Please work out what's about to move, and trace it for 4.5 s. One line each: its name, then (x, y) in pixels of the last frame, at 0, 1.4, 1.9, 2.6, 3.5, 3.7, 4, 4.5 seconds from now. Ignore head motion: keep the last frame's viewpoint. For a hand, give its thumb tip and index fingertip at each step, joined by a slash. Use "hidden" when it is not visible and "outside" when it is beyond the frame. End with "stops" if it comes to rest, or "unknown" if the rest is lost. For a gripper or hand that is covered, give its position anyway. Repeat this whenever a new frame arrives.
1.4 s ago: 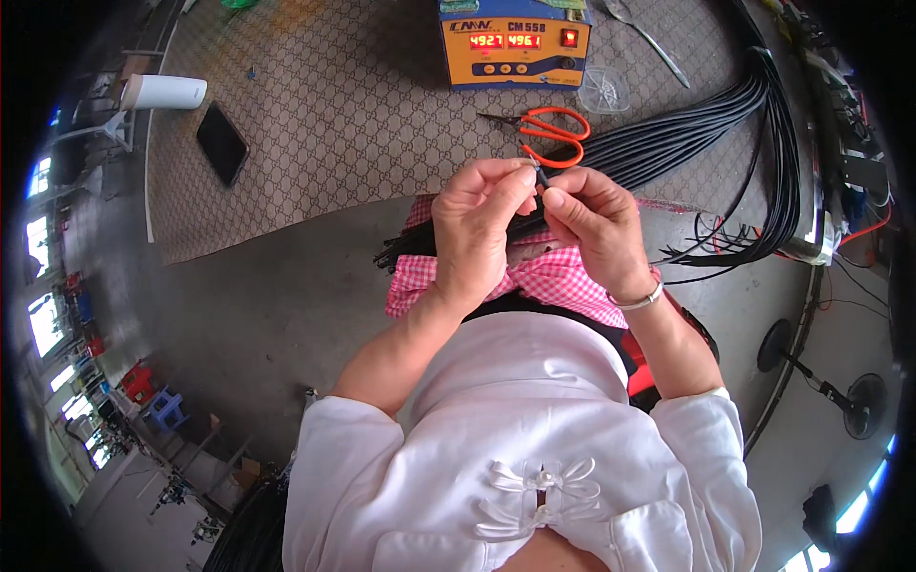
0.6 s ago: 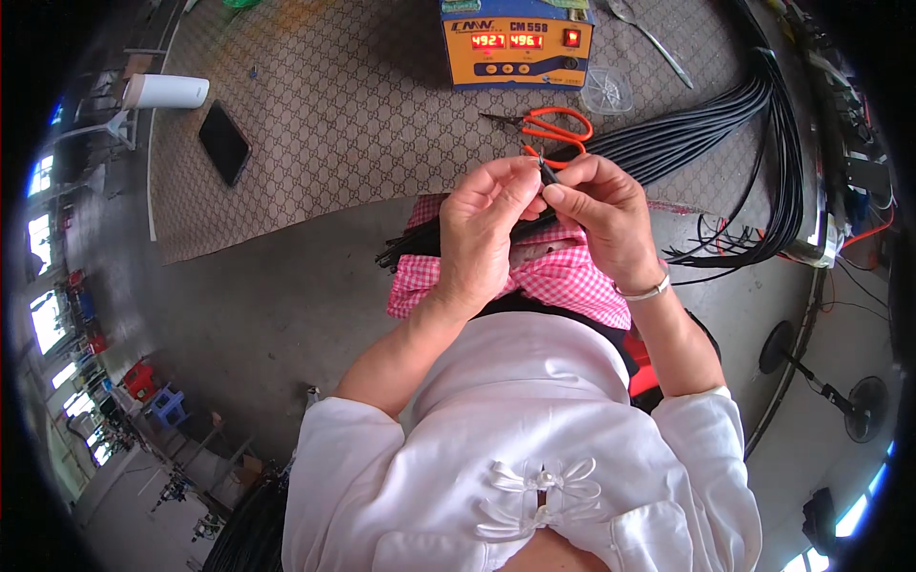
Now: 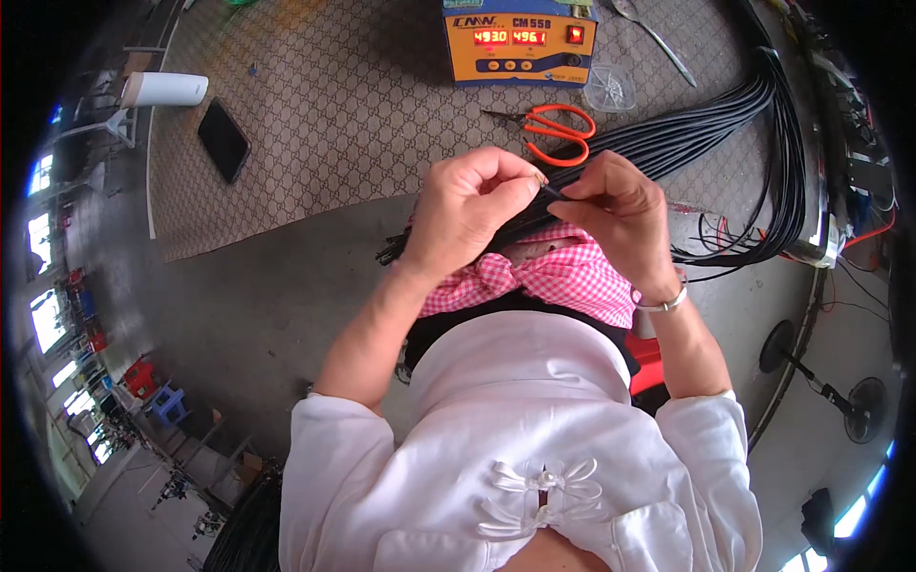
single black cable: (554, 192) (548, 171) (549, 163) (550, 165) (638, 97) stops
left hand: (529, 182)/(536, 182) (530, 153)/(532, 154) (530, 155)/(538, 151) (512, 140)/(529, 160) (509, 166)/(524, 171) stops
right hand: (559, 206)/(577, 199) (557, 182)/(564, 178) (557, 179)/(554, 181) (560, 178)/(557, 180) (656, 100)/(657, 100) stops

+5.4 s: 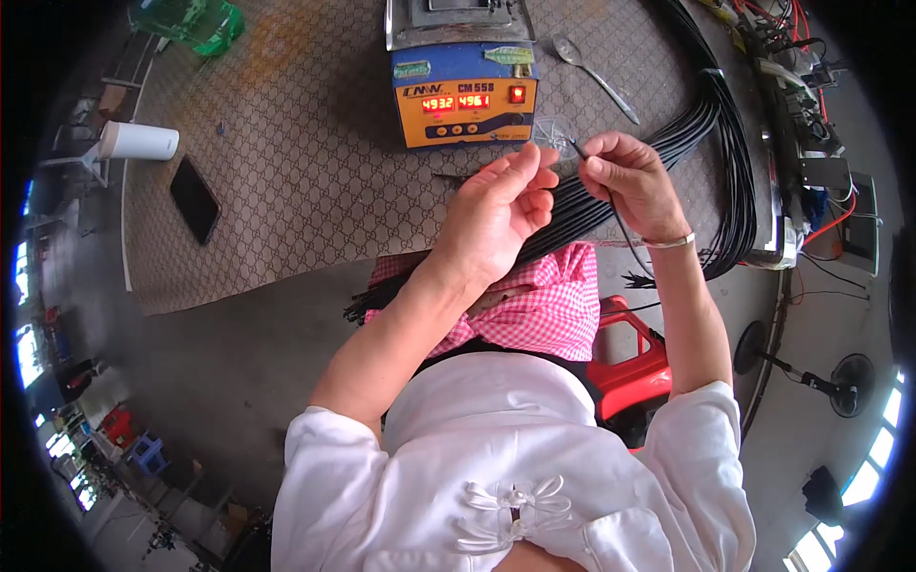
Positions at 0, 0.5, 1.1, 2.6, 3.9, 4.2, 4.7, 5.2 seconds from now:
single black cable: (615, 214) (583, 153) (579, 155) (550, 153) (653, 134) (654, 132) (654, 130) (658, 125)
left hand: (523, 148)/(550, 157) (550, 139)/(566, 144) (539, 133)/(559, 145) (505, 129)/(526, 141) (472, 222)/(480, 224) stops
right hand: (594, 157)/(587, 149) (595, 157)/(586, 150) (593, 159)/(580, 156) (567, 161)/(560, 153) outside stops

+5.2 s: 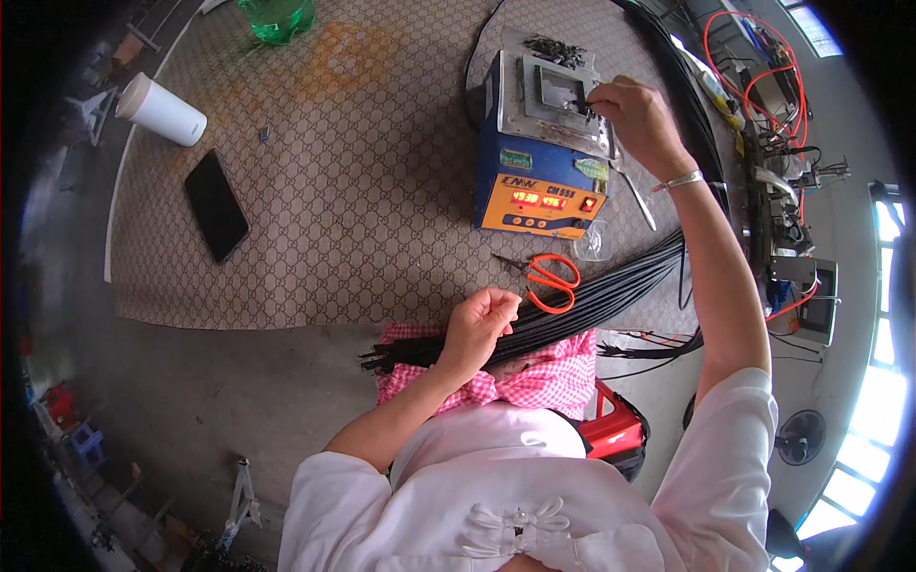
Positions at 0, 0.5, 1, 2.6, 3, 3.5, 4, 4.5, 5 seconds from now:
single black cable: (683, 246) (664, 212) (674, 247) (661, 243) (677, 249) (690, 276) (591, 102) (641, 242) (619, 287)
left hand: (515, 303)/(520, 303) (515, 303)/(518, 305) (516, 305)/(519, 304) (517, 306)/(518, 305) (516, 306)/(518, 305) (516, 305)/(518, 305) (514, 305)/(517, 306) (521, 294)/(523, 289) (584, 238)/(586, 229)
right hand: (599, 103)/(595, 97) (609, 105)/(608, 102) (607, 98)/(607, 96) (609, 109)/(611, 101) (612, 111)/(611, 99) (608, 102)/(601, 94) (602, 98)/(596, 95) (622, 141)/(607, 136) (630, 220)/(620, 208)

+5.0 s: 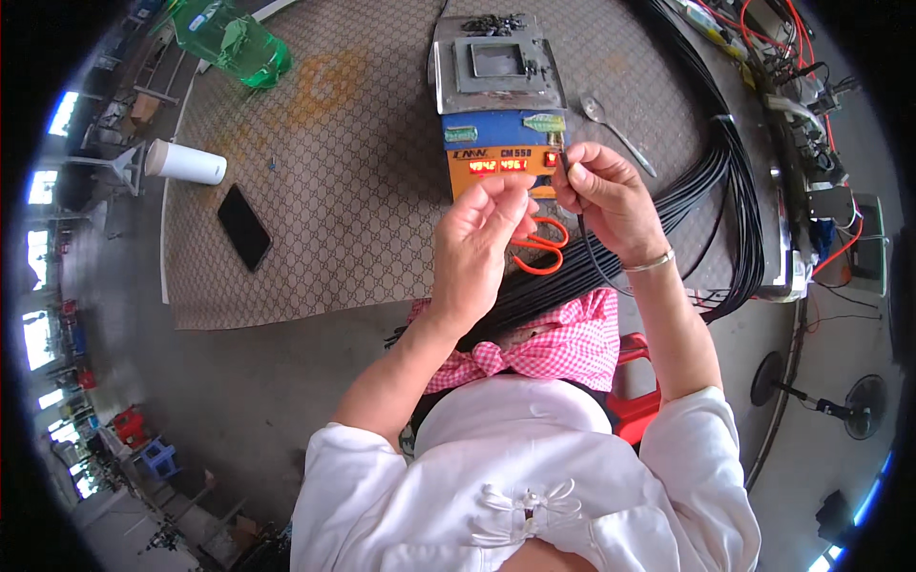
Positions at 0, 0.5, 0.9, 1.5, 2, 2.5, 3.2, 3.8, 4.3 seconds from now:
single black cable: (584, 236) (578, 249) (578, 252) (576, 254) (539, 202) (534, 198) (543, 211) stops
left hand: (516, 190)/(528, 182) (518, 174)/(544, 178) (517, 176)/(540, 180) (512, 182)/(540, 185) (506, 176)/(524, 188) (501, 179)/(521, 187) (507, 182)/(528, 195) (501, 182)/(524, 194) (515, 197)/(525, 206)
right hand: (579, 163)/(567, 154) (570, 191)/(559, 180) (569, 196)/(557, 185) (564, 202)/(553, 190) (552, 208)/(542, 197) (552, 208)/(542, 199) (554, 212)/(537, 205) stops

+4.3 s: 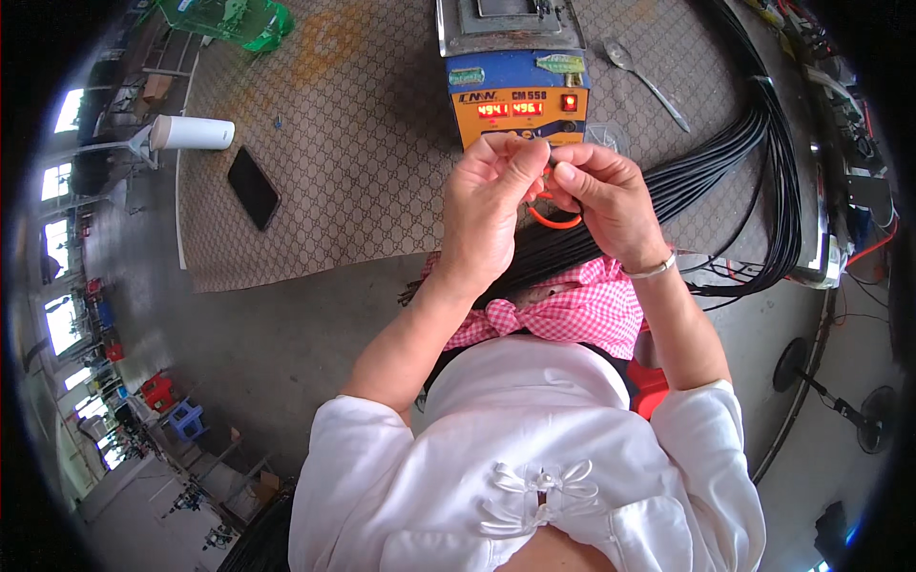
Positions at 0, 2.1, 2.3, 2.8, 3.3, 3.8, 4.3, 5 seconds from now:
single black cable: (554, 163) (659, 149) (659, 149) (608, 177) (607, 220) (579, 142) (549, 1) (528, 3)
left hand: (523, 141)/(537, 151) (500, 157)/(508, 156) (501, 158)/(508, 156) (506, 127)/(523, 120) (505, 111)/(545, 120) (541, 148)/(557, 143) (552, 213)/(558, 209) (541, 214)/(549, 214)
right hand: (567, 165)/(554, 155) (560, 20)/(558, 12) (561, 19)/(560, 12) (578, 96)/(565, 88) (587, 158)/(575, 146) (603, 163)/(592, 143) (573, 1)/outside outside

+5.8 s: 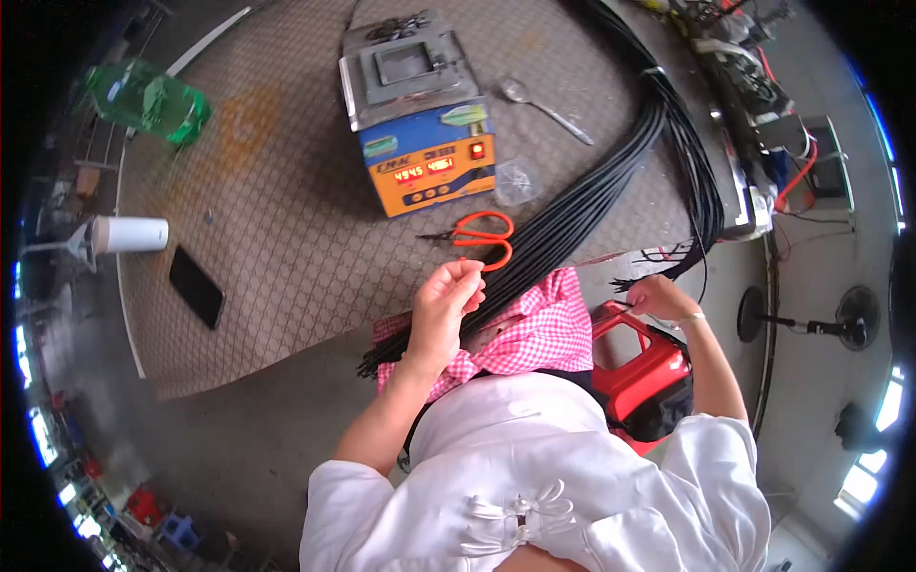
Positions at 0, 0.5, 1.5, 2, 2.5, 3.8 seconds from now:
single black cable: (701, 250) (591, 160) (649, 178) (669, 230) (567, 268) (587, 222)
left hand: (473, 274)/(478, 266) (497, 267)/(496, 255) (471, 292)/(469, 290) (434, 343)/(440, 340) (421, 370)/(426, 357) (453, 362)/(463, 331)
right hand: (635, 310)/(633, 303) (612, 171)/(610, 169) (578, 251)/(571, 228) (580, 285)/(575, 276) (596, 281)/(593, 271) (555, 304)/(552, 292)

